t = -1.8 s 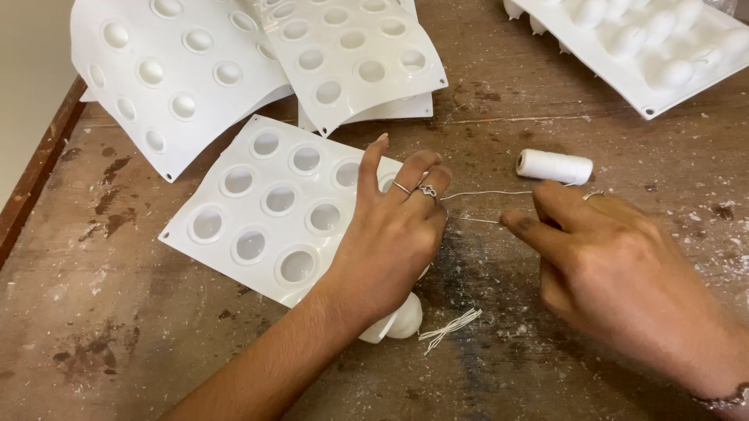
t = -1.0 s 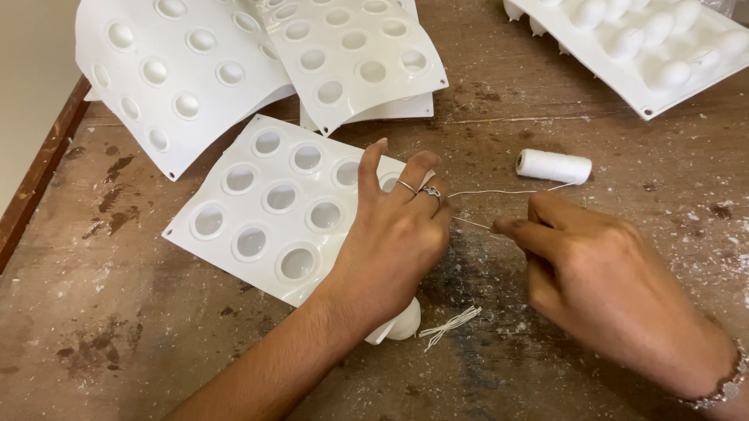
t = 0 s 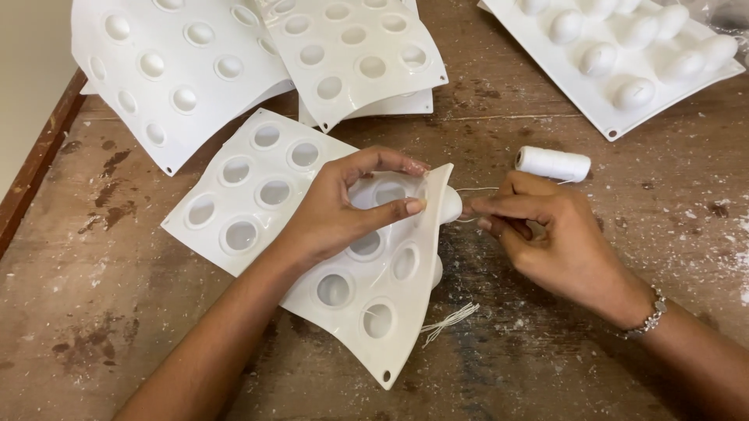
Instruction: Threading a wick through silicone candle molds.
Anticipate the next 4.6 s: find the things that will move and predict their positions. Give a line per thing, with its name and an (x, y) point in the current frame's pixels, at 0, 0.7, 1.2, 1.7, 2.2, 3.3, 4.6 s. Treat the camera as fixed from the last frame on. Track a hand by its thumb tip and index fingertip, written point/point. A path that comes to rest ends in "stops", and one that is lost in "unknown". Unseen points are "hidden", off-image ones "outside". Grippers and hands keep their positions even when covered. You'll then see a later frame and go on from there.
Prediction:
long metal needle: (465, 219) hidden hidden hidden (429, 206) (372, 173) hidden
short white wick: hidden hidden (505, 215) hidden hidden (423, 211) hidden
left hand: (419, 207)/(419, 176) (425, 216)/(427, 195) (427, 223)/(430, 208) (429, 217)/(422, 201) (404, 197)/(402, 194) (370, 143)/(368, 159) (427, 253)/(424, 237)
right hand: (498, 226)/(475, 211) (489, 225)/(471, 211) (480, 226)/(475, 214) (460, 240)/(473, 158) (465, 234)/(469, 186) (500, 207)/(487, 203) (444, 225)/(440, 215)

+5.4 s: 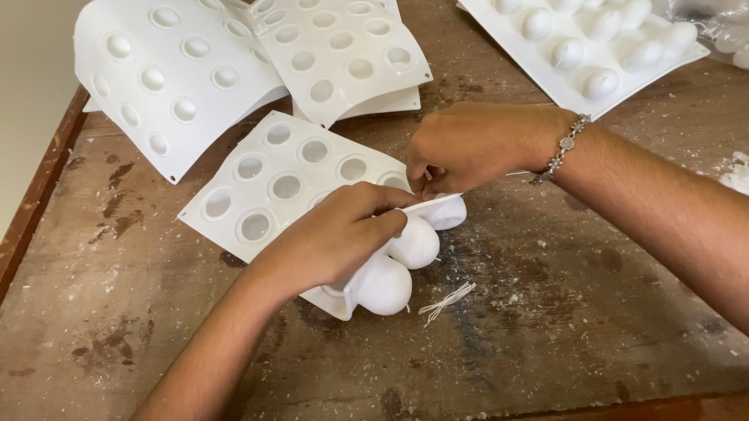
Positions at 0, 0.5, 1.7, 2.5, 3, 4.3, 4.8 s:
white silicone sphere mold: (323, 208) (318, 208) (325, 203) (324, 205) (342, 189) (359, 183) (359, 183)
left hand: (398, 217)/(413, 210) (407, 226)/(423, 222) (370, 180)/(374, 193) (371, 175)/(379, 184) (435, 181)/(446, 149) (441, 220)/(447, 209) (443, 286)/(433, 272)
right hand: (429, 197)/(421, 193) (455, 238)/(452, 214) (477, 194)/(473, 187) (484, 189)/(465, 186) (478, 273)/(482, 274) (466, 273)/(473, 266) (472, 289)/(468, 262)

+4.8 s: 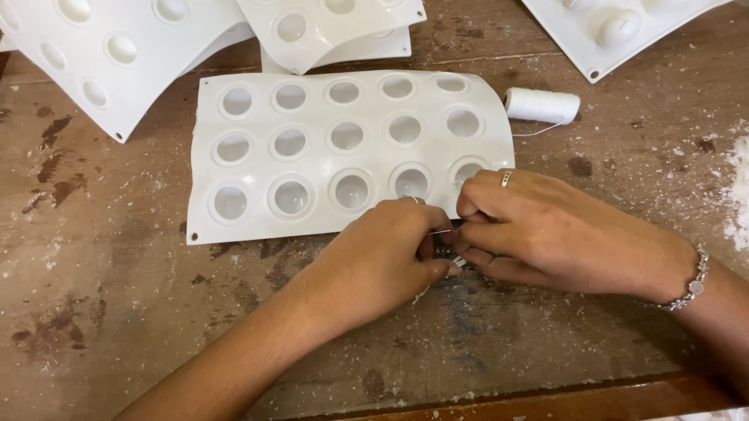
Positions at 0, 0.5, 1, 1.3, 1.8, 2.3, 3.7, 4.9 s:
long metal needle: (440, 232) (434, 243) (429, 243) (432, 264) (427, 211) (411, 201) (470, 185) (429, 185)
short white wick: hidden hidden (455, 238) (485, 184) (463, 222) (436, 215) (485, 190) (452, 231)
bunch of cut white wicks: (451, 268) (452, 258) (454, 258) (458, 289) (432, 316) stops
left hand: (445, 270)/(433, 254) (454, 268)/(439, 265) (444, 267)/(441, 269) (439, 294)/(438, 292) (470, 246)/(456, 208) (453, 207)/(453, 206) (466, 203)/(472, 185) (417, 142)/(460, 112)
right hand: (475, 271)/(472, 242) (478, 257)/(468, 231) (484, 229)/(472, 209) (515, 172)/(507, 163) (494, 216)/(486, 200) (486, 180)/(470, 173) (486, 205)/(468, 183) (473, 239)/(460, 224)

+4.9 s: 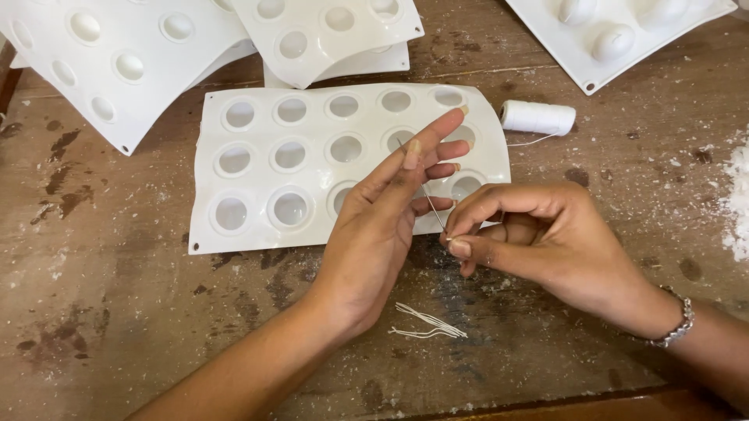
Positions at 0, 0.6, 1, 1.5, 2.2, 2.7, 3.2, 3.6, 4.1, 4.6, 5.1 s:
long metal needle: (426, 194) (470, 204) (470, 201) (474, 198) (475, 198) (476, 199) (475, 200) (471, 197) (448, 174) (469, 188) (461, 192)
short white wick: (449, 240) (483, 201) (486, 189) (490, 188) (490, 190) (491, 191) (490, 191) (490, 189) hidden hidden hidden
left hand: (413, 153)/(455, 123) (434, 222)/(452, 208) (451, 209)/(461, 204) (453, 211)/(467, 204) (457, 213)/(469, 204) (457, 213)/(470, 206) (457, 215)/(470, 207) (455, 210)/(468, 205) (473, 210)/(458, 208) (457, 208)/(455, 209) (462, 207)/(449, 216)
right hand: (470, 248)/(457, 232) (507, 204)/(497, 190) (508, 194)/(497, 184) (512, 190)/(496, 181) (510, 196)/(498, 184) (509, 195)/(498, 184) (509, 196)/(496, 184) (508, 193)/(496, 181) (495, 206)/(493, 195) (482, 217)/(478, 204) (488, 213)/(483, 201)

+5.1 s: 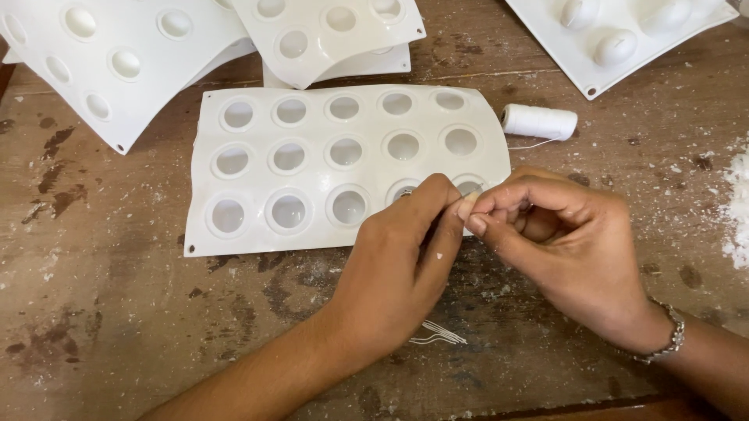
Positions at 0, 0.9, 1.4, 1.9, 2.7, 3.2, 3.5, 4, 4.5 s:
long metal needle: (463, 199) (492, 210) (488, 210) (490, 213) (489, 213) (489, 212) (489, 212) (490, 215) (479, 220)
short white wick: hidden (501, 204) (500, 206) (499, 206) (498, 206) (498, 206) (498, 205) (495, 205) (471, 206)
left hand: (464, 214)/(450, 223) (490, 228)/(519, 234) (486, 229)/(512, 230) (487, 231)/(510, 234) (486, 233)/(506, 234) (486, 231)/(506, 231) (486, 234)/(505, 232) (487, 235)/(507, 231) (455, 248)/(466, 232)
right hand: (489, 220)/(485, 207) (519, 200)/(518, 193) (511, 207)/(514, 194) (513, 206)/(512, 196) (511, 210)/(513, 195) (512, 208)/(516, 195) (513, 206)/(517, 198) (516, 208)/(514, 195) (506, 225)/(518, 204)

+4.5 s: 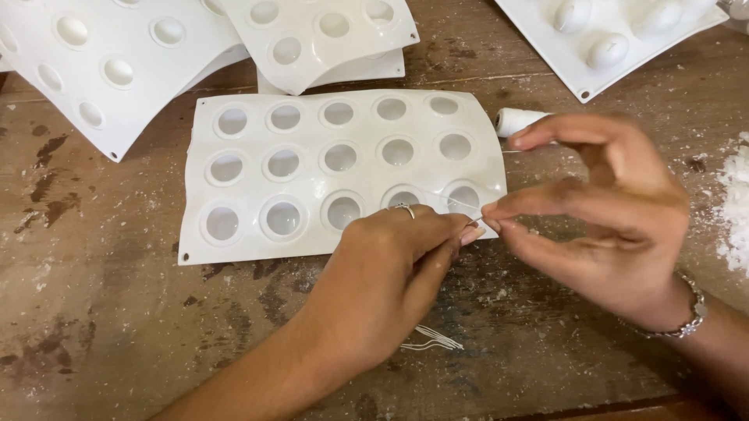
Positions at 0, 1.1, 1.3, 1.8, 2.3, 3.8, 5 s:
long metal needle: (474, 221) (481, 235) (499, 197) (535, 119) hidden (440, 231) (433, 216)
short white wick: (466, 207) (498, 231) (508, 203) (529, 146) (505, 278) (491, 304) (454, 277)
left hand: (451, 249)/(462, 233) (464, 261)/(476, 243) (459, 257)/(468, 236) (422, 270)/(400, 203) (385, 163)/(375, 183) (377, 150)/(356, 89) (385, 199)/(422, 175)
right hand: (501, 226)/(513, 205) (508, 242)/(505, 245) (494, 239)/(485, 230) (579, 132)/(558, 124) (529, 244)/(505, 240) (492, 263)/(466, 261) (460, 250)/(443, 251)

